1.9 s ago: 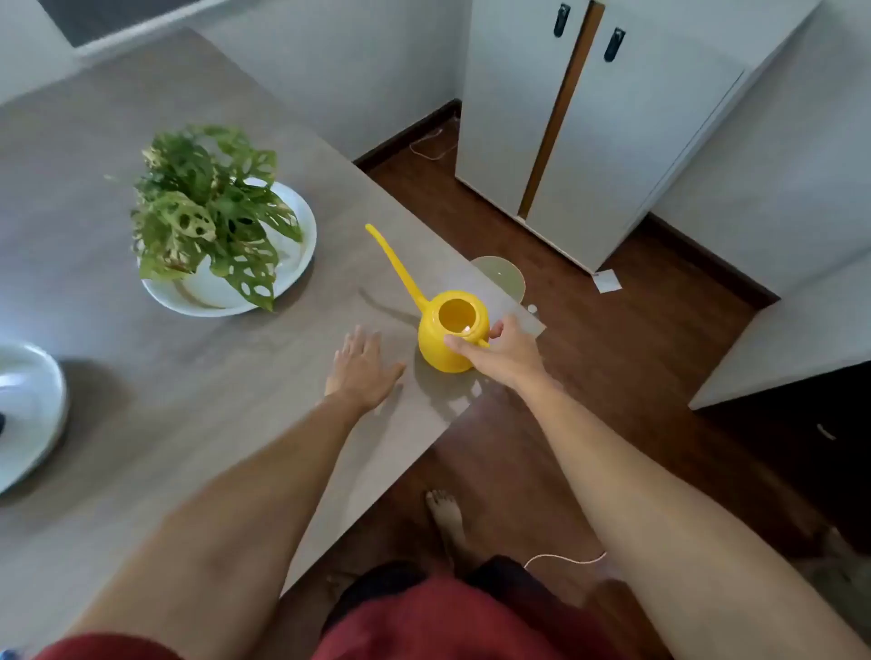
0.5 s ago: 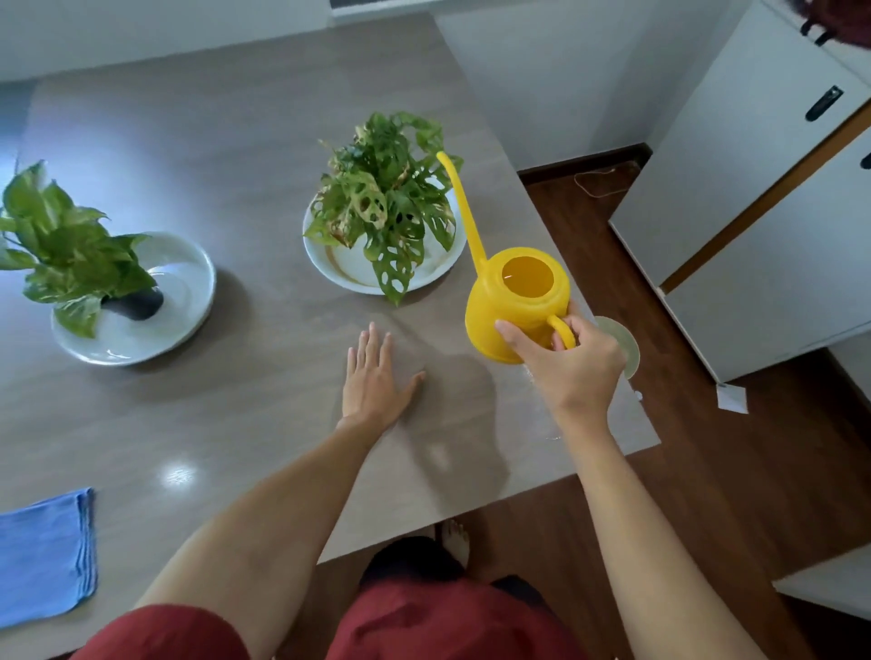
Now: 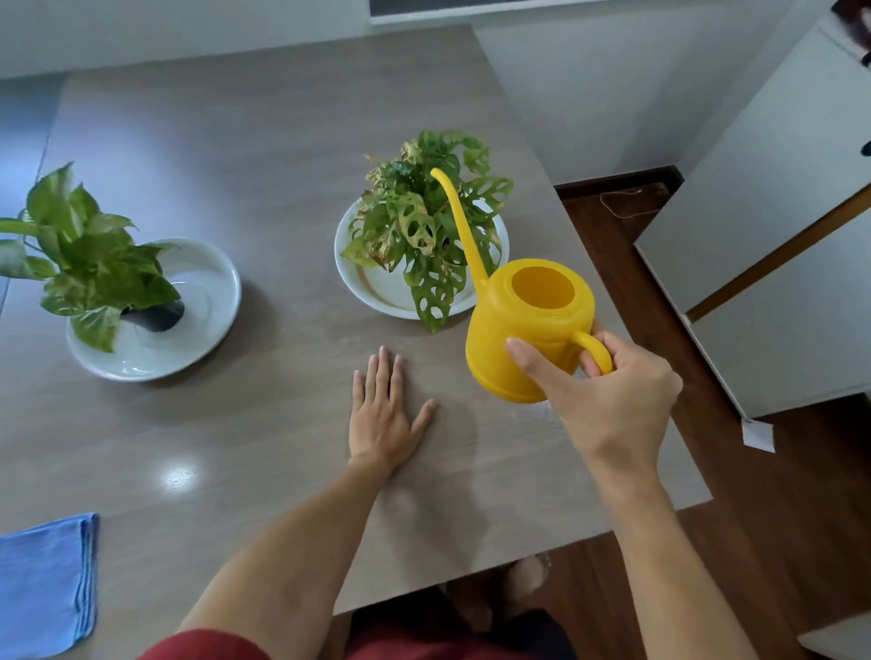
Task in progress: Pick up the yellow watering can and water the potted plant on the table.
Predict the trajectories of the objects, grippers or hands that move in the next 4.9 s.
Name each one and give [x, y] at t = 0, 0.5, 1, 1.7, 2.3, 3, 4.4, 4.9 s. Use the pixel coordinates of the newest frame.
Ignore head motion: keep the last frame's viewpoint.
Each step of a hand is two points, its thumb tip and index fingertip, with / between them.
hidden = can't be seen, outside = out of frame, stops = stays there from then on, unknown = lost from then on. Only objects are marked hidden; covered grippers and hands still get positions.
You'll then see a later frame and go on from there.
yellow watering can: [528, 331] [522, 331] [512, 320] [520, 314] [540, 319] [542, 344] [519, 315] [523, 293]
right hand: [517, 340]/[555, 356] [509, 330]/[555, 351] [498, 318]/[557, 354] [504, 308]/[558, 336] [527, 309]/[578, 334] [529, 341]/[573, 364] [501, 307]/[565, 348] [504, 282]/[569, 321]

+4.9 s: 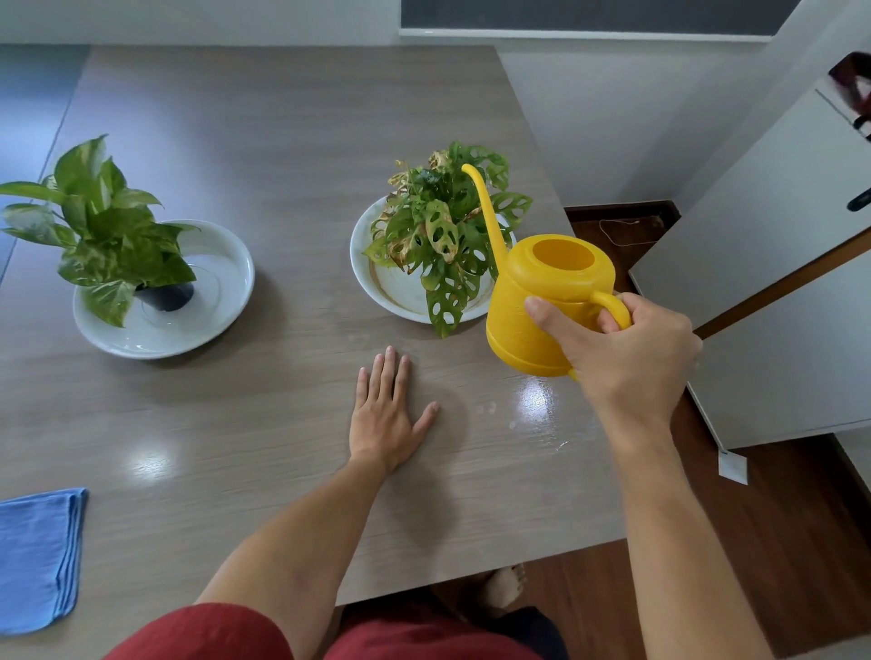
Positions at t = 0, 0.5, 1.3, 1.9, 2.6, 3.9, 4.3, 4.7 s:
yellow watering can: [548, 305] [550, 292] [543, 310] [539, 329] [472, 351] [113, 355] [102, 357] [109, 346]
left hand: [433, 400]/[401, 357] [434, 400]/[401, 356] [433, 400]/[401, 356] [434, 401]/[401, 356] [372, 407]/[332, 373] [207, 436]/[161, 403] stops
right hand: [533, 293]/[588, 335] [535, 277]/[588, 319] [529, 296]/[581, 339] [522, 328]/[577, 364] [453, 368]/[516, 388] [72, 362]/[172, 368] [59, 365]/[163, 368] [67, 347]/[162, 353]

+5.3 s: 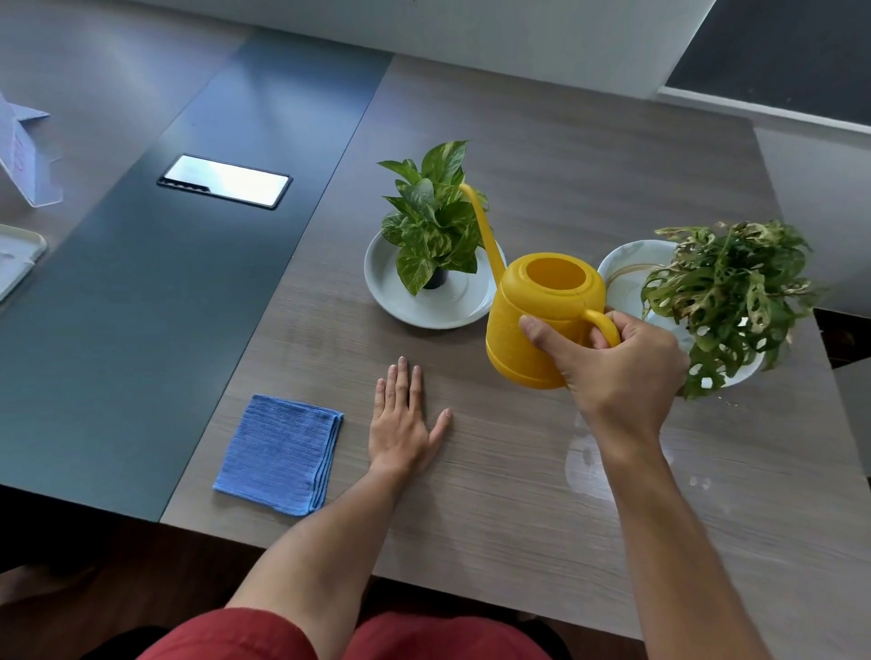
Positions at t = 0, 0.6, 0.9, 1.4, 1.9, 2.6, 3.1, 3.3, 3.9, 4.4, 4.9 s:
yellow watering can: [544, 320] [542, 313] [537, 303] [533, 294] [529, 287] [541, 291] [544, 316] [539, 320] [533, 329] [532, 345] [527, 353]
right hand: [526, 311]/[573, 343] [523, 300]/[570, 334] [517, 293]/[572, 334] [510, 279]/[564, 316] [503, 270]/[556, 302] [520, 277]/[574, 315] [524, 307]/[576, 343] [521, 313]/[570, 346] [517, 320]/[561, 342] [515, 348]/[565, 378] [511, 364]/[570, 403]

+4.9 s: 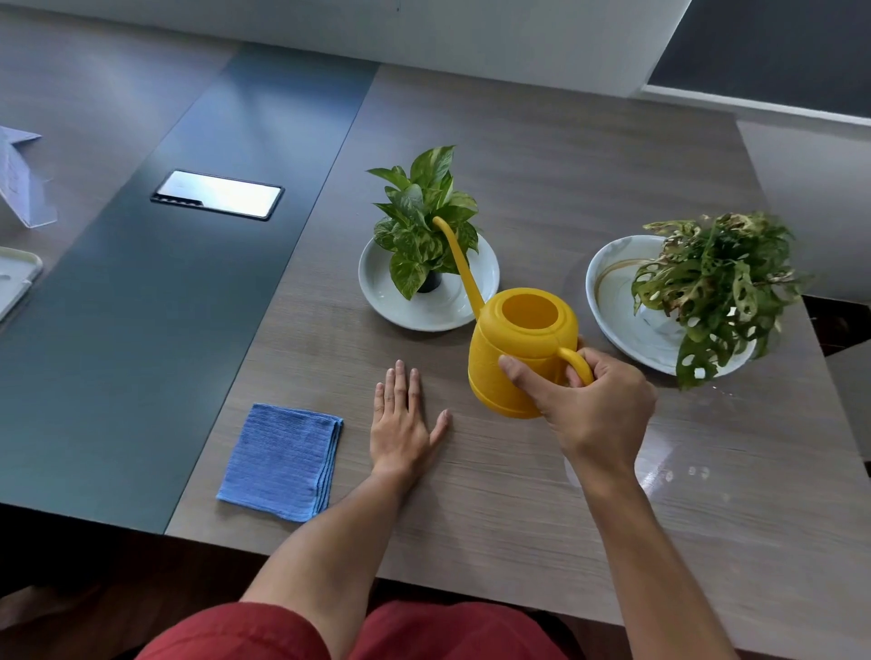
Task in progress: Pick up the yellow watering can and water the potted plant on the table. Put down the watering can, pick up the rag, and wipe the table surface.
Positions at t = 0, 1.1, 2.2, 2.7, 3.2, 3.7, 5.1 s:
yellow watering can: [521, 351] [702, 476] [838, 581] stops
folded blue rag: [280, 461] [280, 461] [280, 461] [280, 461] [280, 461] [280, 461] [307, 337]
left hand: [444, 411]/[409, 375] [592, 467]/[556, 414] [748, 564]/[710, 500] [749, 555]/[699, 493] [597, 516]/[547, 459] [364, 445]/[341, 414] [344, 324]/[337, 298]
right hand: [503, 361]/[562, 397] [708, 510]/[764, 540] outside [866, 573]/outside [617, 501]/[635, 465] [408, 436]/[431, 404] [401, 385]/[419, 357]

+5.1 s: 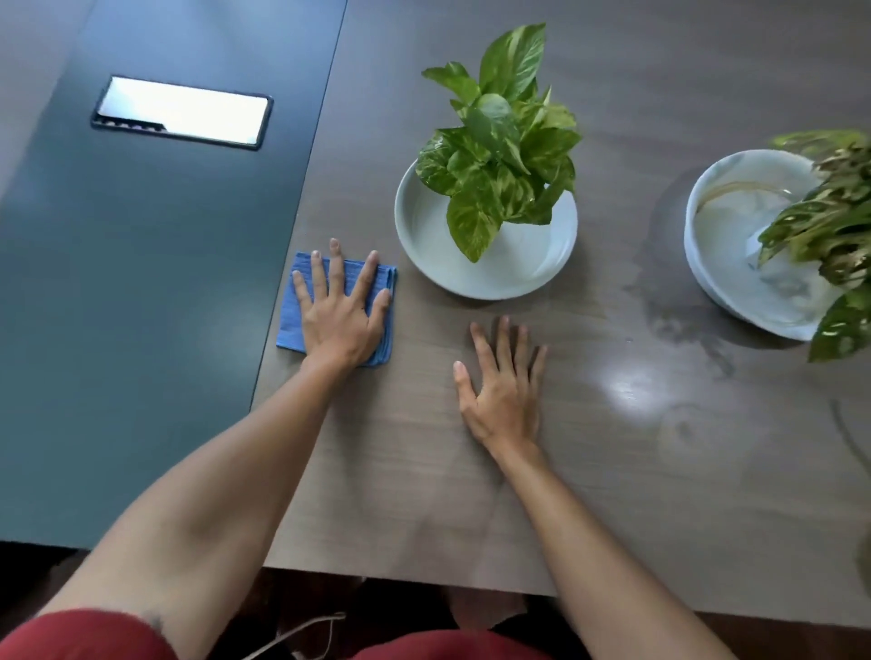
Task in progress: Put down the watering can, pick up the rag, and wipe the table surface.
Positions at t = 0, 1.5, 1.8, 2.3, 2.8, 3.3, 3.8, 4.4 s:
folded blue rag: [338, 309] [611, 265] [580, 328] [476, 366] [326, 441] [531, 475] [647, 477] [782, 454]
left hand: [383, 292]/[368, 256] [659, 258]/[640, 224] [628, 323]/[614, 284] [524, 358]/[515, 317] [373, 414]/[350, 374] [579, 457]/[558, 411] [666, 436]/[624, 389] [627, 370]/[611, 325]
right hand: [462, 365]/[479, 327] [744, 403]/[771, 379] [735, 404]/[754, 380] [606, 406]/[624, 374] [601, 423]/[622, 385] [692, 457]/[713, 416] [702, 460]/[721, 417] [745, 436]/[773, 409]

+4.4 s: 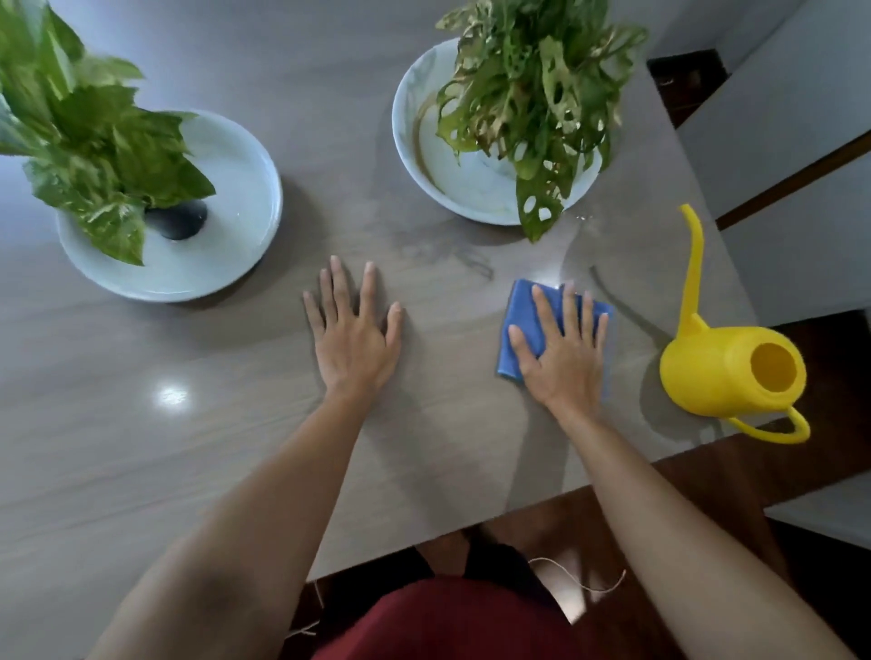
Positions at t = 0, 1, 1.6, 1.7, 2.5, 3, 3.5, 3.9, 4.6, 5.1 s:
folded blue rag: [553, 333] [656, 241] [594, 231] [579, 244] [637, 233] [642, 247] [650, 258] [612, 252] [584, 364] [604, 399]
left hand: [392, 309]/[364, 270] [436, 228]/[392, 192] [438, 227]/[392, 191] [438, 227]/[393, 191] [438, 228]/[392, 192] [454, 229]/[406, 191] [469, 239]/[421, 201] [469, 240]/[420, 199] [472, 262]/[435, 221] [484, 348]/[453, 306]
right hand: [517, 329]/[540, 294] [636, 214]/[667, 196] [571, 205]/[584, 184] [558, 222]/[568, 202] [615, 199]/[645, 188] [622, 213]/[652, 204] [633, 224]/[665, 218] [591, 222]/[624, 208] [546, 351]/[568, 316] [559, 396]/[570, 352]

